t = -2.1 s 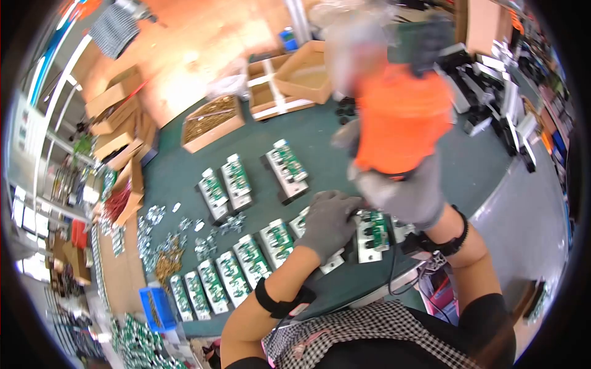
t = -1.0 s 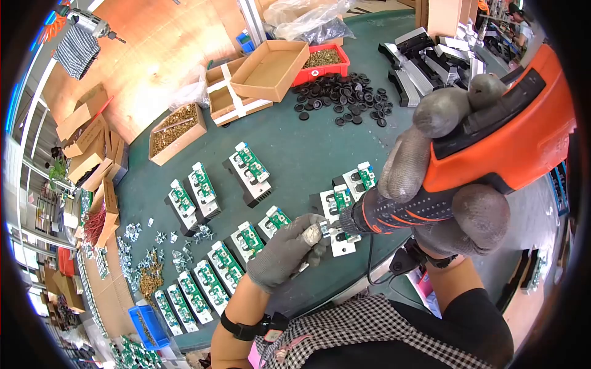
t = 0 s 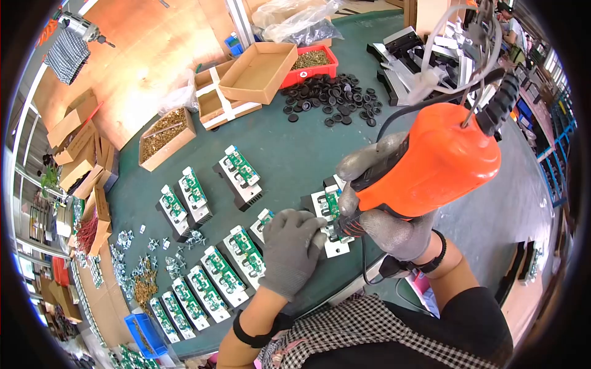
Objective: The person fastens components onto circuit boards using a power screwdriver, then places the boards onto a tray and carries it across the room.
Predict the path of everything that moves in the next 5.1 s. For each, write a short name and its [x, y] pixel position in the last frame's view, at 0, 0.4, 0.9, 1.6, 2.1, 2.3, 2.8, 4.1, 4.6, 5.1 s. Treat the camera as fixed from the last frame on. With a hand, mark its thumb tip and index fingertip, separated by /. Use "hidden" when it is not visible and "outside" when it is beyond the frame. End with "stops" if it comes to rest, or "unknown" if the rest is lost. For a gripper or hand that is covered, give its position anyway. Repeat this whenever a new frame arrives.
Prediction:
orange power screwdriver: [425, 166] [397, 154] [361, 163] [366, 156] [367, 160] [377, 165] [401, 148] [437, 100] [409, 153] [463, 124]
small metal clip with screw: hidden hidden hidden hidden hidden hidden hidden hidden [299, 203] [324, 214]
left hand: [319, 234]/[319, 223] [332, 238]/[325, 224] [330, 230]/[325, 221] [328, 234]/[326, 218] [327, 231]/[327, 218] [329, 228]/[328, 213] [333, 237]/[326, 223] [202, 234]/[201, 233] [299, 213]/[298, 196] [327, 226]/[326, 207]
right hand: [360, 208]/[374, 147] [328, 216]/[336, 147] [318, 226]/[327, 157] [317, 214]/[329, 150] [318, 214]/[323, 149] [320, 218]/[324, 153] [327, 213]/[337, 135] [393, 141]/[395, 66] [372, 192]/[371, 141] [413, 184]/[417, 70]

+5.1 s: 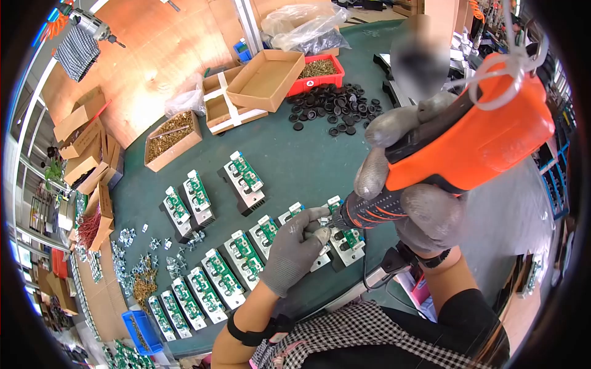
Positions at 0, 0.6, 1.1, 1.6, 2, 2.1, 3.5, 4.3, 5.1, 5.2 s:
orange power screwdriver: [457, 143] [406, 135] [356, 125] [346, 129] [348, 126] [350, 126] [349, 122] [359, 125] [376, 129] [375, 133]
left hand: [327, 234]/[327, 215] [317, 225]/[313, 209] [325, 221]/[320, 213] [327, 218]/[322, 203] [339, 223]/[335, 205] [339, 222]/[336, 204] [299, 195]/[324, 189] [332, 221]/[327, 203] [324, 219]/[320, 207] [325, 219]/[322, 207]
right hand: [406, 200]/[417, 89] [351, 178]/[353, 132] [318, 179]/[324, 119] [321, 178]/[331, 121] [322, 175]/[328, 122] [324, 176]/[332, 120] [328, 175]/[336, 120] [323, 176]/[332, 122] [314, 185]/[319, 131] [317, 185]/[321, 134]

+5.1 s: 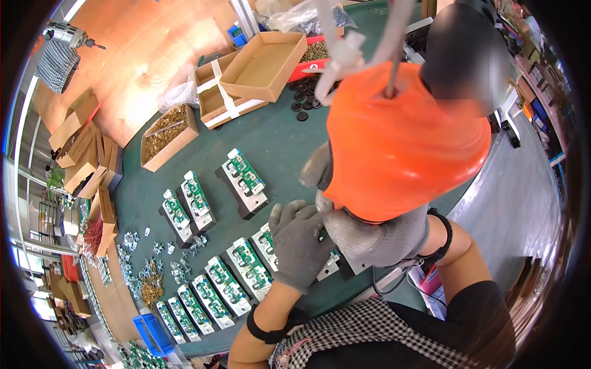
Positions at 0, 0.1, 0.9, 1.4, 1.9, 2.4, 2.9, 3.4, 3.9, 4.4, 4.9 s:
orange power screwdriver: [402, 143] [400, 148] [497, 171] [515, 196] [541, 231] [530, 267] [518, 260] [479, 219] [474, 213] [476, 212] [470, 209]
small metal clip with screw: hidden hidden hidden hidden hidden [335, 261] [344, 269] hidden hidden hidden hidden
left hand: [332, 228]/[328, 214] [333, 228]/[330, 214] [215, 243]/[212, 238] [204, 245]/[201, 241] [290, 263]/[287, 255] [330, 270]/[337, 254] [333, 269]/[350, 252] [338, 258]/[343, 243] [333, 257]/[338, 244] [338, 257]/[340, 244] [348, 256]/[343, 242]
right hand: [320, 212]/[326, 147] [323, 210]/[329, 150] [419, 241]/[432, 73] [426, 264]/[454, 114] [453, 297]/[495, 146] [459, 324]/[513, 152] [428, 306]/[479, 195] [380, 274]/[393, 229] [372, 265]/[389, 221] [375, 273]/[391, 225] [368, 270]/[380, 211]

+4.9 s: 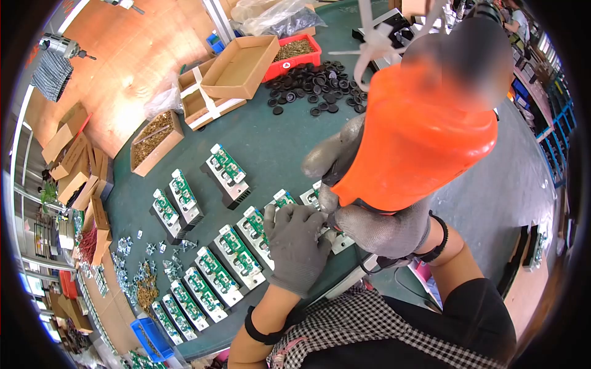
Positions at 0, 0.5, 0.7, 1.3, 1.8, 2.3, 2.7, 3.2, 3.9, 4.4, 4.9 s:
orange power screwdriver: [417, 138] [393, 140] [388, 149] [429, 139] [418, 145] [390, 156] [376, 156] [398, 81] [360, 93] [369, 111] [312, 106]
left hand: [328, 230]/[321, 216] [325, 230]/[322, 216] [327, 234]/[320, 219] [331, 236]/[322, 221] [332, 234]/[321, 220] [328, 229]/[321, 212] [329, 227]/[318, 211] [305, 224]/[302, 207] [277, 192]/[273, 176] [381, 133]/[287, 5] [317, 212]/[304, 193]
right hand: [330, 211]/[330, 152] [322, 219]/[327, 143] [320, 222]/[325, 150] [340, 209]/[341, 158] [327, 214]/[328, 154] [311, 230]/[332, 147] [307, 224]/[312, 160] [330, 144]/[325, 84] [302, 159]/[311, 87] [280, 178]/[297, 109] [276, 174]/[286, 117]

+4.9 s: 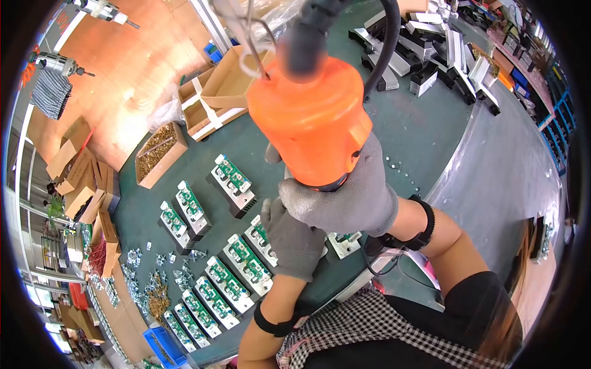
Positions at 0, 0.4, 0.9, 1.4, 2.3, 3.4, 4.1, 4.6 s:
orange power screwdriver: [311, 120] [324, 120] [335, 116] [348, 114] [421, 45] hidden hidden outside
green circuit board on heat sink: [343, 240] [343, 240] [343, 240] [343, 240] [343, 240] [343, 240] [320, 188] [368, 213]
green circuit board on heat sink: [307, 235] [307, 235] [307, 235] [307, 235] [307, 235] [307, 235] [307, 235] [346, 246]
green circuit board on heat sink: [261, 239] [261, 239] [261, 239] [261, 239] [261, 239] [261, 239] [261, 239] [292, 254]
green circuit board on heat sink: [248, 264] [248, 264] [248, 264] [248, 264] [248, 264] [264, 275] [274, 264] [285, 256]
left hand: [323, 217]/[309, 200] [323, 217]/[310, 198] [323, 217]/[315, 207] [322, 217]/[314, 205] [317, 219]/[309, 206] [278, 244]/[253, 220] [300, 239]/[273, 219] [311, 273]/[257, 256]
right hand: [279, 189]/[286, 133] [286, 187]/[287, 128] [303, 169]/[278, 114] [345, 135]/[288, 99] [363, 115]/[346, 28] [347, 199]/[343, 184] [344, 215]/[349, 193] [366, 244]/[383, 214]

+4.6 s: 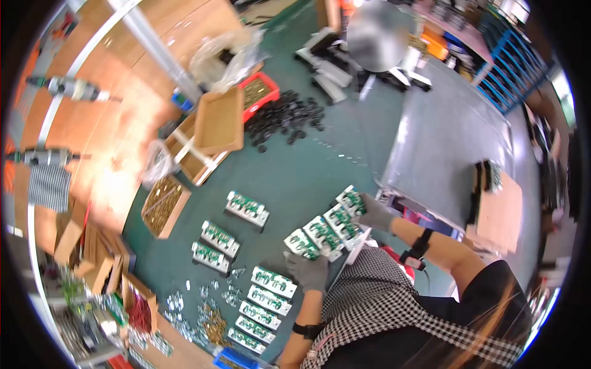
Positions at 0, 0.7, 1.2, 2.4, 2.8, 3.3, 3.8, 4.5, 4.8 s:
green circuit board on heat sink: [353, 203] [521, 198] [522, 194] hidden hidden hidden hidden [515, 198] [515, 198]
green circuit board on heat sink: [343, 224] [512, 199] [518, 194] hidden hidden hidden hidden [510, 195] [510, 195]
green circuit board on heat sink: [323, 237] [512, 189] [517, 188] hidden hidden hidden hidden [506, 188] [506, 188]
green circuit board on heat sink: [302, 246] [483, 179] [499, 185] hidden hidden hidden hidden [502, 181] [502, 181]
green circuit board on heat sink: [274, 281] [274, 281] [274, 281] [274, 281] [295, 271] [297, 268] [301, 260] [492, 221] [521, 226]
green circuit board on heat sink: [269, 301] [269, 301] [269, 301] [269, 301] [285, 285] [286, 286] [291, 281] [480, 222] [514, 222]
green circuit board on heat sink: [260, 315] hidden hidden [259, 313] [271, 301] [274, 298] [277, 295] [459, 220] [502, 218]
green circuit board on heat sink: [255, 329] [255, 329] [255, 329] [255, 329] [255, 329] [262, 311] [268, 310] [446, 220] [493, 213]
green circuit board on heat sink: [247, 340] [247, 340] [247, 340] [247, 340] [247, 340] [247, 340] [258, 320] [429, 212] [483, 205]
left hand: [327, 250]/[285, 254] [494, 198]/[479, 170] [513, 194]/[503, 176] [263, 301]/[243, 305] [285, 291]/[264, 288] [259, 313]/[238, 321] [264, 312]/[244, 320] [441, 217]/[419, 205] [493, 208]/[477, 195]
right hand: [354, 219]/[358, 196] [515, 205]/[518, 194] [518, 200]/[518, 193] [317, 270]/[307, 252] [303, 279]/[297, 262] [307, 277]/[300, 256] [313, 270]/[307, 251] [488, 237]/[492, 219] [515, 239]/[517, 227]

